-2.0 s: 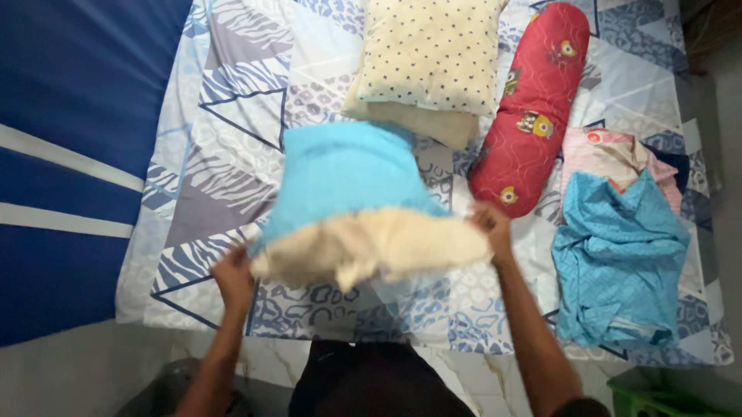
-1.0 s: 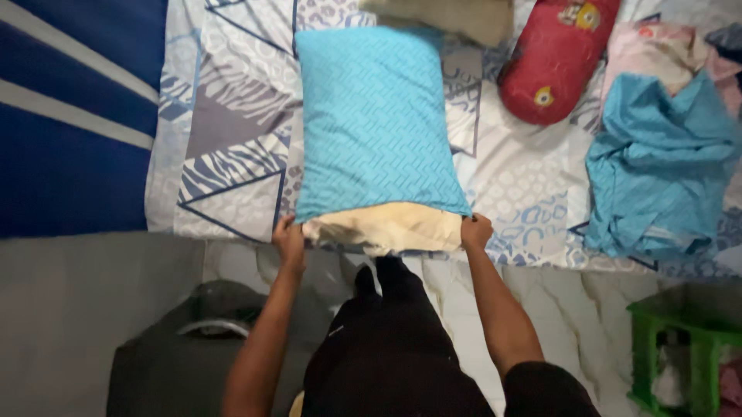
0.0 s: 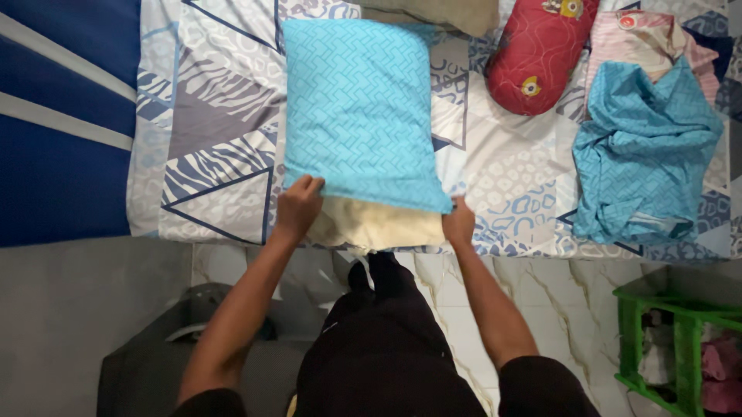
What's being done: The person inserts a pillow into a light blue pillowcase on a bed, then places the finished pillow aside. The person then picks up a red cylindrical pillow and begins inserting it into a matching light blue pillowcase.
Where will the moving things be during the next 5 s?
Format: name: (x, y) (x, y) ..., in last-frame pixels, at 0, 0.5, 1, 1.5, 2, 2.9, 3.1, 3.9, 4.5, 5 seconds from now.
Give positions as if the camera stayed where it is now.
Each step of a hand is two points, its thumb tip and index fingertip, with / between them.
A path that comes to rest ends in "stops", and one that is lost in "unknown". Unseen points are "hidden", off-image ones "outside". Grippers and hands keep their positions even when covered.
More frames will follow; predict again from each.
light blue pillowcase: (362, 114) (362, 128) (371, 119) (372, 111) (377, 104) (375, 102) (374, 100) (373, 113) (360, 101) (360, 107)
cream pillow: (377, 224) (377, 224) (394, 222) (402, 214) (408, 189) (388, 192) (384, 192) (361, 213) (347, 172) (358, 175)
left hand: (317, 189)/(320, 184) (353, 258)/(338, 242) (411, 200)/(415, 181) (424, 198)/(430, 179) (435, 153)/(450, 138) (429, 167)/(448, 153) (425, 177)/(449, 161) (413, 199)/(422, 186) (349, 202)/(349, 184) (361, 201)/(364, 190)
right hand: (444, 205)/(449, 199) (432, 225)/(428, 218) (450, 195)/(457, 196) (445, 214)/(443, 218) (454, 186)/(452, 191) (433, 197)/(433, 193) (441, 213)/(441, 207) (424, 204)/(425, 198) (410, 206)/(411, 198) (374, 208)/(376, 201)

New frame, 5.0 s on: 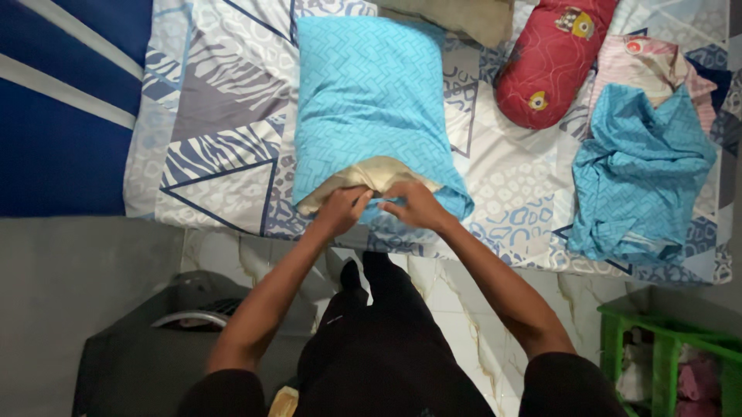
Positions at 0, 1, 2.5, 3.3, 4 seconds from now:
light blue pillowcase: (373, 107) (365, 113) (358, 118) stops
cream pillow: (371, 174) (347, 201) (377, 187) stops
left hand: (367, 201)/(371, 191) (335, 225)/(335, 217) (340, 199)/(337, 192) (339, 216)/(341, 208) (374, 208)/(382, 185)
right hand: (381, 209)/(383, 202) (362, 190)/(339, 186) (388, 237)/(403, 221) (387, 229)/(389, 220) (390, 206)/(388, 197)

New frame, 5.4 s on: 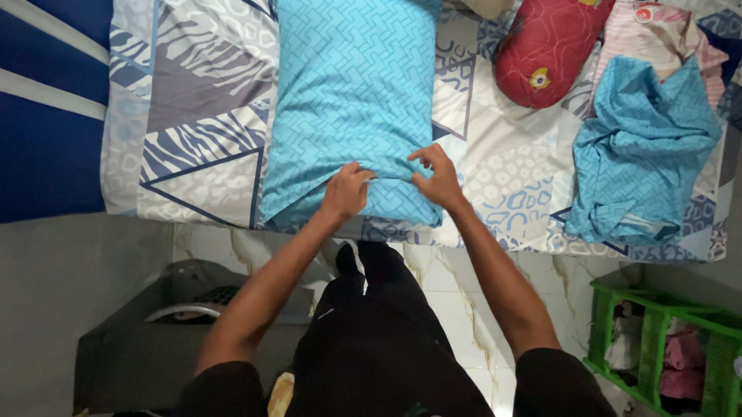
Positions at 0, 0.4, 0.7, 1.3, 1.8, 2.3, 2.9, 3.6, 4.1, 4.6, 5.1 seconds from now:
left hand: (366, 184)/(374, 175) (362, 186)/(368, 179) (361, 186)/(363, 174) (313, 226)/(293, 223) (275, 236)/(267, 240) (280, 224)/(287, 220) (309, 223)/(276, 216) (283, 230)/(286, 231) (257, 185)/(267, 185) (279, 193)/(284, 189) (298, 210)/(297, 212)
right hand: (409, 179)/(408, 160) (401, 167)/(401, 161) (387, 178)/(387, 165) (404, 219)/(386, 197) (425, 236)/(422, 226) (406, 218)/(407, 212) (403, 221)/(411, 205) (419, 203)/(420, 212) (451, 173)/(445, 169) (450, 173)/(445, 170) (440, 186)/(444, 167)

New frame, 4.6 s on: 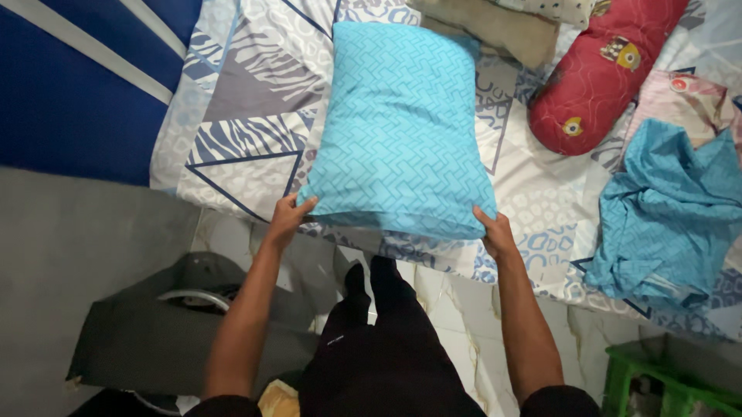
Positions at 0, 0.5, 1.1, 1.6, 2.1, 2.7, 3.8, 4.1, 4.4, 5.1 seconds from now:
light blue pillowcase: (401, 133) (399, 140) (395, 148) (367, 100) (191, 73) (217, 79) (316, 84) stops
left hand: (314, 200)/(317, 198) (326, 221)/(323, 222) (318, 216)/(309, 213) (326, 207)/(343, 212) (240, 198)/(243, 207) (179, 161)/(166, 170) (246, 235)/(252, 206) (302, 224)/(297, 217) (404, 256)/(409, 248) (530, 246)/(533, 236)
right hand: (476, 210)/(470, 206) (463, 220)/(470, 204) (448, 203)/(442, 190) (377, 150)/(382, 119) (184, 147)/(180, 130) (264, 179)/(280, 161) (320, 266)/(322, 256) (375, 289)/(379, 281) (443, 313)/(446, 307) (551, 281)/(561, 276)

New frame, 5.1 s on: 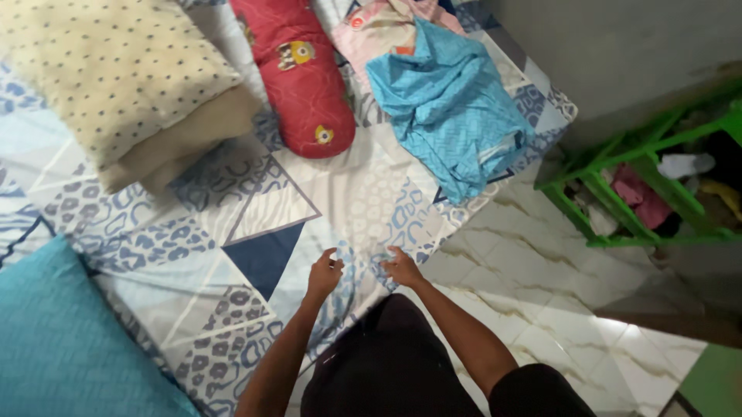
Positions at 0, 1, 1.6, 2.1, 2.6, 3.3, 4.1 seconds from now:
red cylindrical pillow: (296, 64) (296, 64) (296, 64) (296, 64) (296, 64) (296, 64) (310, 144)
light blue bolster pillowcase: (454, 118) (443, 126) (428, 149) (318, 231) (155, 220) (188, 275) (249, 255)
left hand: (341, 260)/(337, 248) (428, 164)/(418, 163) (414, 115)/(416, 127) (242, 175)/(254, 183) outside (23, 278)/(26, 282) (154, 226)/(149, 237)
right hand: (379, 262)/(385, 246) (448, 147)/(452, 144) (429, 150)/(435, 109) (379, 101)/(380, 79) (284, 158)/(274, 148) (292, 146)/(311, 148) (380, 183)/(374, 182)

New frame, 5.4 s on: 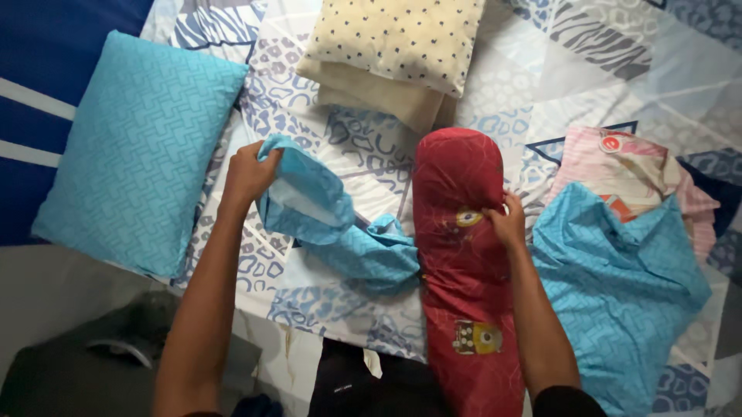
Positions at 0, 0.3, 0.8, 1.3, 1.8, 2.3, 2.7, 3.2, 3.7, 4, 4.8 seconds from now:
red cylindrical pillow: (467, 290) (469, 296) (382, 312) (374, 264) (420, 264) (401, 275) (408, 282) (427, 279) (446, 318) (450, 307) (444, 305)
light blue bolster pillowcase: (330, 226) (316, 232) (319, 195) (372, 186) (354, 171) (394, 220) (403, 239) (413, 225) (428, 257) (442, 235) (404, 224)
left hand: (281, 152)/(276, 154) (266, 139)/(268, 144) (341, 134)/(321, 145) (368, 188)/(358, 181) (325, 160)/(331, 142) (353, 215)/(367, 190) (353, 239)/(358, 221) (327, 235)/(321, 231) (360, 344)/(361, 336) (373, 295)/(374, 284) (390, 287)/(388, 280)
right hand: (486, 208)/(495, 196) (503, 241)/(512, 229) (390, 303)/(414, 241) (389, 240)/(382, 230) (458, 262)/(451, 256) (416, 273)/(416, 262) (435, 273)/(431, 258) (478, 281)/(481, 274) (532, 278)/(527, 268) (520, 269)/(515, 255) (441, 261)/(461, 235)

